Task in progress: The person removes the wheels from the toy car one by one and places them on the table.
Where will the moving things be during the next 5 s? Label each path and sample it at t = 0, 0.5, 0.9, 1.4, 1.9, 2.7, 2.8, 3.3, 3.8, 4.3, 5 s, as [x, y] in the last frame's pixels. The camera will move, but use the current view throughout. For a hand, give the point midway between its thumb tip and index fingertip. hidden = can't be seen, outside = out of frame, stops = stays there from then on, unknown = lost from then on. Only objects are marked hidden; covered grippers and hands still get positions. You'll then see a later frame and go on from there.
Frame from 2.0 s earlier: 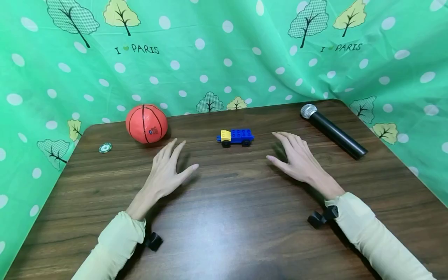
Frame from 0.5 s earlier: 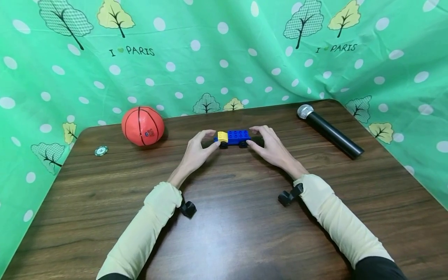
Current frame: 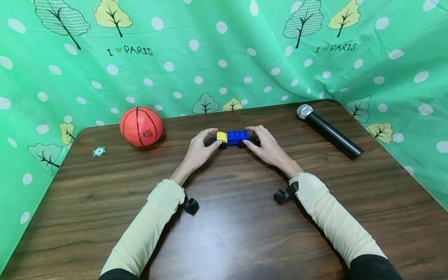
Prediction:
blue and yellow toy car: [232, 138] [232, 138] [231, 138] [231, 137] [228, 137] [224, 138] [223, 137] [218, 146] [220, 149] [225, 149] [225, 149]
black toy wheel: [242, 145] [242, 146] [241, 146] [241, 146] [239, 145] [235, 146] [235, 146] [231, 150] hidden hidden hidden
black toy wheel: [223, 146] [223, 146] [222, 146] [222, 147] [219, 146] [212, 147] [212, 148] [209, 158] [222, 163] [234, 160] [235, 158]
left hand: [226, 135] [226, 135] [226, 136] [226, 135] [222, 136] [216, 137] [216, 137] [223, 139] [227, 139] [231, 139] [231, 139]
right hand: [252, 135] [250, 134] [250, 134] [249, 134] [247, 134] [244, 135] [243, 135] [236, 140] [240, 133] [237, 133] [235, 132]

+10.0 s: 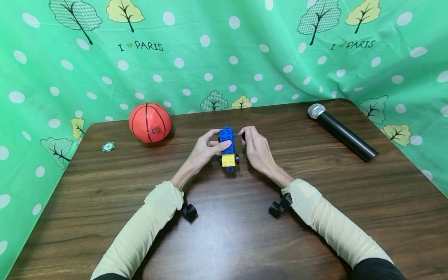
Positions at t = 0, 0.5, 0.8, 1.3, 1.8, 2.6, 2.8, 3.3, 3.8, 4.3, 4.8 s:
blue and yellow toy car: [227, 149] [225, 150] [224, 150] [223, 151] [224, 151] [223, 152] [223, 150] [223, 149] [221, 145] [223, 141] [221, 141]
black toy wheel: [244, 137] [253, 130] [252, 133] stops
right hand: [249, 132] [257, 127] [257, 131] [261, 133] [260, 134] [261, 134] [260, 135] [239, 151] [235, 150] [237, 146] [236, 146]

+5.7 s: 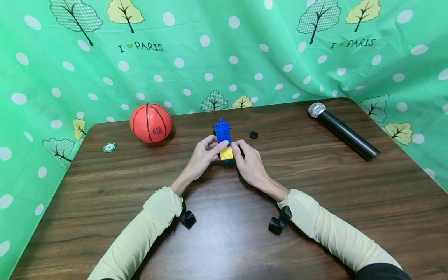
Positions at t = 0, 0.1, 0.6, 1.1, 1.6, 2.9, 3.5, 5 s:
right hand: [239, 146] [239, 146] [240, 147] [237, 150] [240, 148] [240, 148] [238, 150] [263, 141]

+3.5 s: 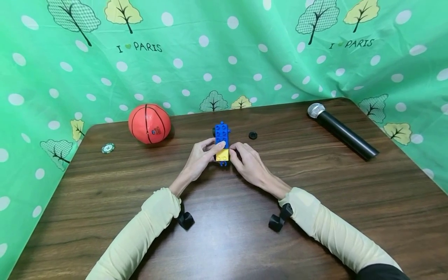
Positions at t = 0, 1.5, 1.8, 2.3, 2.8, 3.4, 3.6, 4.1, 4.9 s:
black toy wheel: hidden [257, 141] [262, 139] [266, 136] [266, 135] stops
right hand: [237, 151] [262, 141] [268, 139] [271, 136] [272, 134] [270, 132] [270, 132] [270, 132] [271, 127]

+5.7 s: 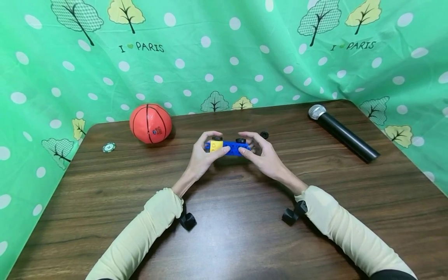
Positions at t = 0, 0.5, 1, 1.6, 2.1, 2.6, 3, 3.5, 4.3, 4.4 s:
blue and yellow toy car: [229, 148] [224, 148] [228, 153] stops
right hand: [247, 142] [238, 156] [244, 145] [242, 137] [240, 138] stops

